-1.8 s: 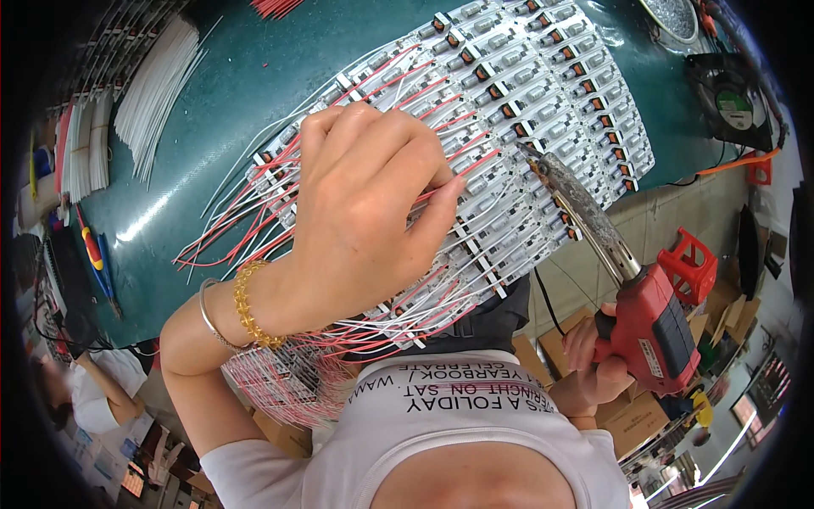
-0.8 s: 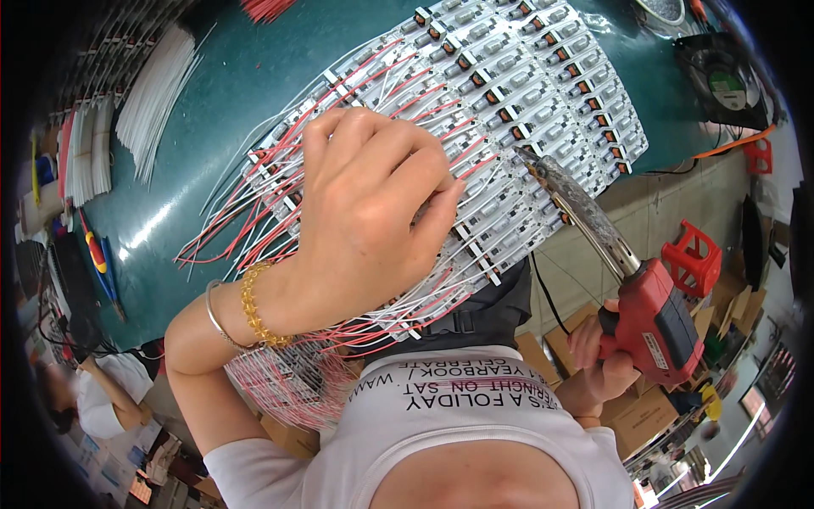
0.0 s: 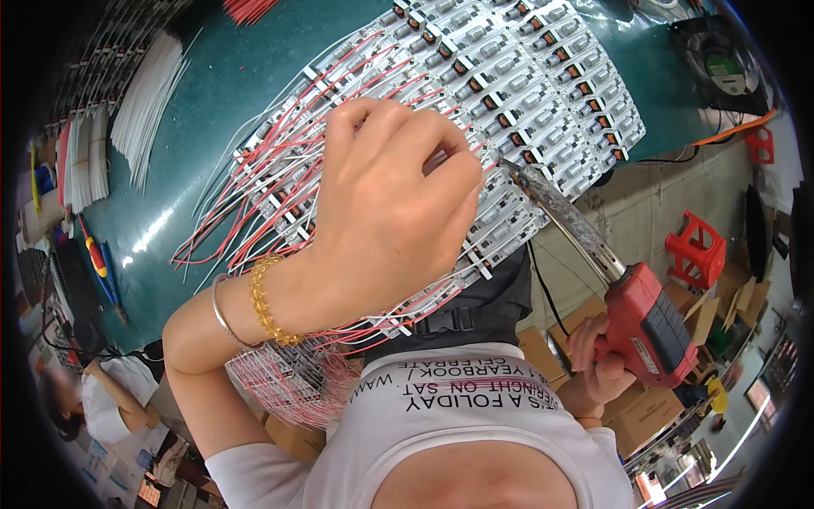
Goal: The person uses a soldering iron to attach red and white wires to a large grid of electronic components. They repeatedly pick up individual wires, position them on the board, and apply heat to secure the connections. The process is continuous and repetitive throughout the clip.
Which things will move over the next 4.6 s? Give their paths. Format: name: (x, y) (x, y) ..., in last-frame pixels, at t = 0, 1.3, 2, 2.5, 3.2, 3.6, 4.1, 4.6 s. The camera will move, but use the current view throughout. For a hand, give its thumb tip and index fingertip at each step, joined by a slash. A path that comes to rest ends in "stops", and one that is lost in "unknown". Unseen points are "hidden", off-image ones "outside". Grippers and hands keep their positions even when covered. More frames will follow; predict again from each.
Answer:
red soldering gun: (636, 305) (665, 274) (662, 312) (636, 307) (633, 312) (642, 311) (660, 315) (639, 322)
small bunch of red wires: hidden outside (446, 222) (446, 223) (446, 225) (445, 225) (412, 237) (508, 202)
left hand: (457, 180)/(452, 187) outside (436, 232)/(415, 248) unknown
right hand: (613, 371)/(602, 300) (651, 336)/(624, 272) (644, 382)/(618, 296) (619, 375)/(599, 307) (614, 379)/(600, 307) (622, 382)/(608, 299) (640, 381)/(616, 299) (623, 388)/(605, 317)

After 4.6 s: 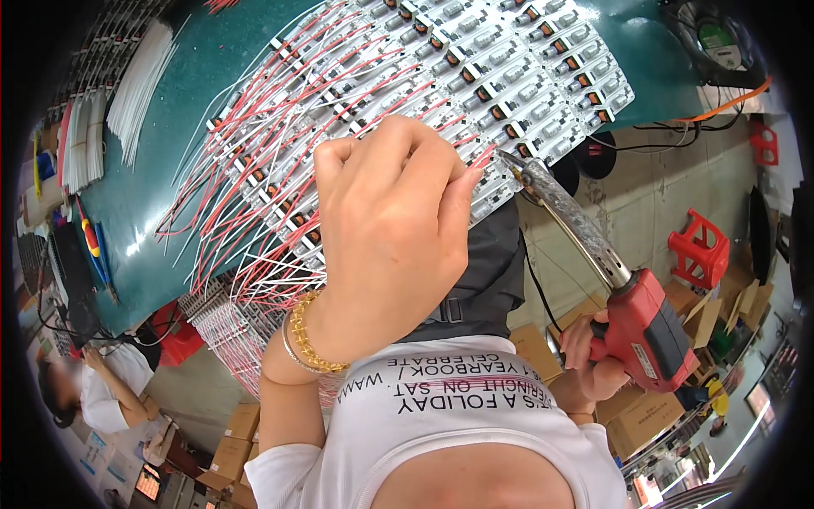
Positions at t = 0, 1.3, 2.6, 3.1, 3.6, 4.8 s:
red soldering gun: (637, 308) (647, 319) (653, 323) (628, 325) (650, 319) (648, 63)
small bunch of red wires: (478, 163) (488, 174) (507, 206) (502, 199) (503, 199) outside
left hand: (456, 176)/(449, 182) (465, 181)/(458, 187) (484, 213)/(481, 217) (477, 207)/(480, 214) (480, 210)/(482, 215) outside
right hand: (618, 383)/(599, 303) (617, 387)/(611, 294) (628, 385)/(618, 306) (604, 388)/(591, 317) (629, 379)/(600, 313) (670, 123)/(621, 97)

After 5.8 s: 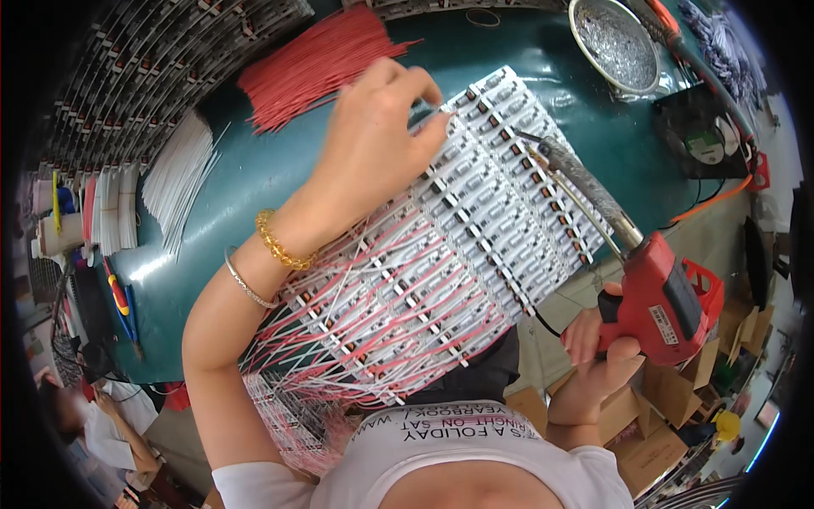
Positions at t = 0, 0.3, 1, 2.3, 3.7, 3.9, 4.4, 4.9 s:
red soldering gun: (653, 276) (651, 356) (603, 400) (617, 404) (661, 269) (654, 248) (629, 229) (629, 239)
small bunch of red wires: hidden hidden hidden hidden (405, 157) (415, 155) (431, 150) (430, 148)
left hand: (439, 119)/(429, 108) (473, 352)/(479, 328) (480, 331)/(483, 337) (481, 333)/(483, 333) (432, 150)/(420, 149) (441, 146)/(426, 146) stops
right hand: (637, 352)/(612, 273) (630, 416)/(612, 339) (589, 429)/(582, 402) (599, 442)/(588, 386) (640, 333)/(625, 260) (647, 320)/(615, 250) (629, 299)/(597, 260) (614, 314)/(599, 256)

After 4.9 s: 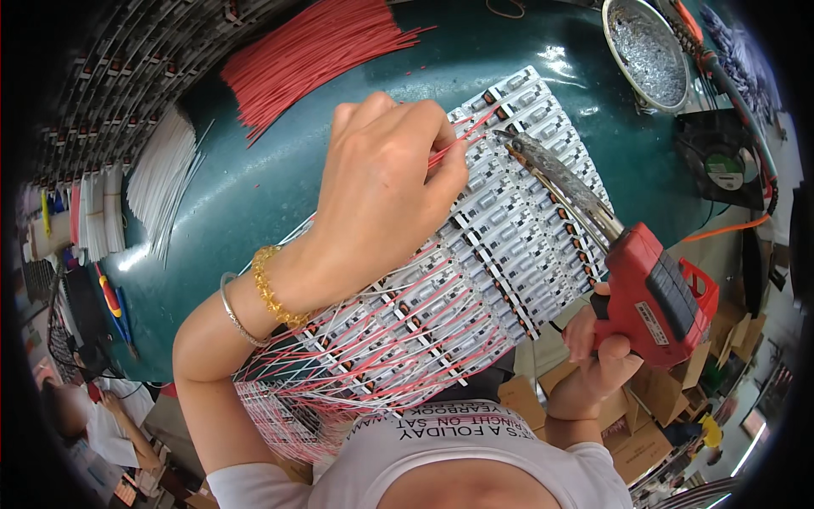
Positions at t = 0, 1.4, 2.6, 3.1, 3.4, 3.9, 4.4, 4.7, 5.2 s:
red soldering gun: (642, 268) (642, 282) (657, 300) (633, 301) (639, 311) (651, 316) (631, 316) (632, 326) (630, 315)
small bunch of red wires: (436, 157) (430, 203) (450, 196) (463, 193) (462, 192) (500, 175) (512, 188) stops
left hand: (455, 151)/(438, 155) (447, 185)/(428, 195) (478, 185)/(460, 189) (480, 180)/(463, 192) (478, 181)/(460, 193) (488, 185)/(470, 198) (495, 196)/(482, 206) stops
right hand: (620, 351)/(607, 278) (615, 360)/(608, 286) (635, 374)/(616, 293) (612, 371)/(596, 311) (610, 381)/(604, 306) (625, 385)/(612, 305) (603, 381)/(596, 321) (604, 390)/(601, 318) (604, 378)/(598, 309)

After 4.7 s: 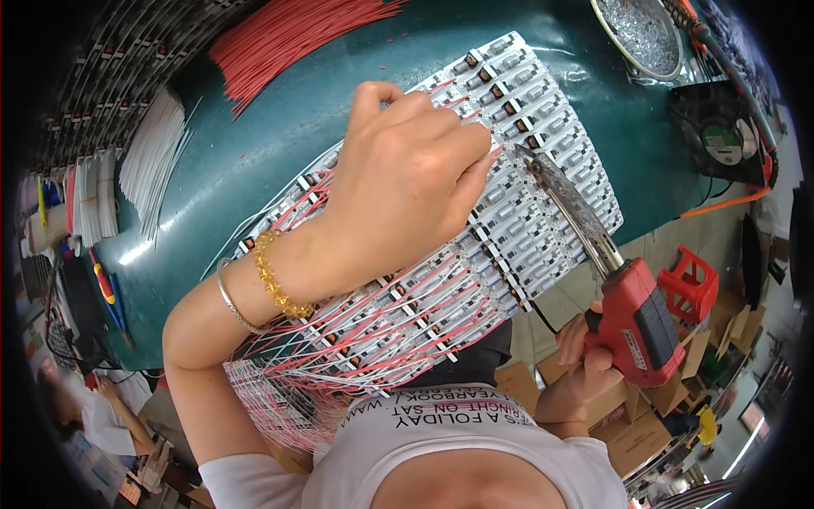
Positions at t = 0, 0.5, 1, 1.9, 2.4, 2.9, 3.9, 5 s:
red soldering gun: (631, 299) (629, 288) (637, 292) (631, 306) (650, 304) (651, 306) (624, 316) (636, 328)
small bunch of red wires: (495, 151) (494, 151) (496, 167) (506, 173) hidden hidden hidden hidden
small bunch of red wires: hidden hidden hidden hidden hidden (342, 27) hidden (503, 229)
left hand: (484, 158)/(466, 167) (485, 157)/(466, 166) (482, 167)/(478, 166) (490, 173)/(481, 180) (345, 29)/(340, 15) (354, 36)/(340, 39) unknown
right hand: (603, 367)/(598, 292) (603, 354)/(595, 282) (612, 360)/(602, 281) (604, 370)/(598, 300) (623, 366)/(611, 292) (626, 366)/(614, 294) (601, 374)/(588, 316) (613, 390)/(601, 319)

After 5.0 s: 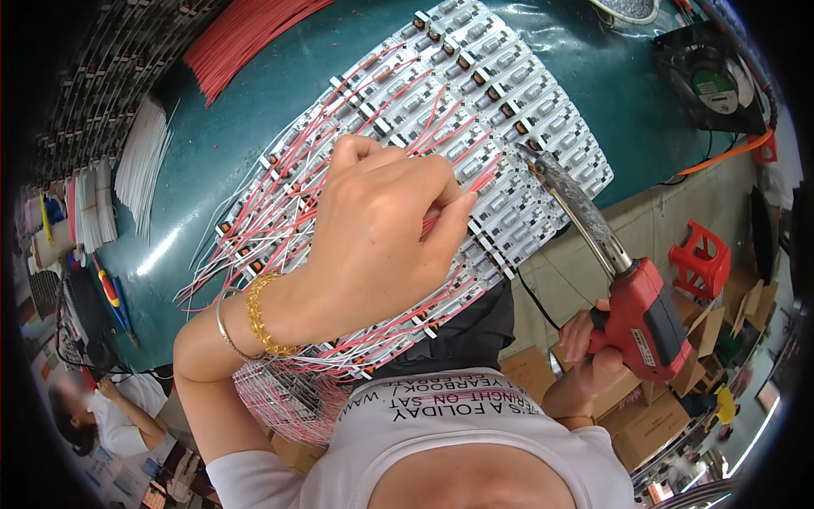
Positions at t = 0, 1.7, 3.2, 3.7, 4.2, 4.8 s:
red soldering gun: (640, 296) (632, 306) (641, 322) (632, 317) (632, 318) (648, 329)
small bunch of red wires: (471, 190) (498, 178) hidden (518, 191) (531, 191) (547, 191)
left hand: (460, 202)/(441, 216) (481, 187)/(464, 199) (504, 200)/(497, 211) (500, 201)/(491, 210) (499, 203)/(496, 210) (506, 201)/(505, 208)
right hand: (617, 369)/(602, 290) (610, 372)/(595, 302) (614, 383)/(607, 308) (607, 378)/(600, 303) (607, 379)/(600, 304) (618, 386)/(611, 307)

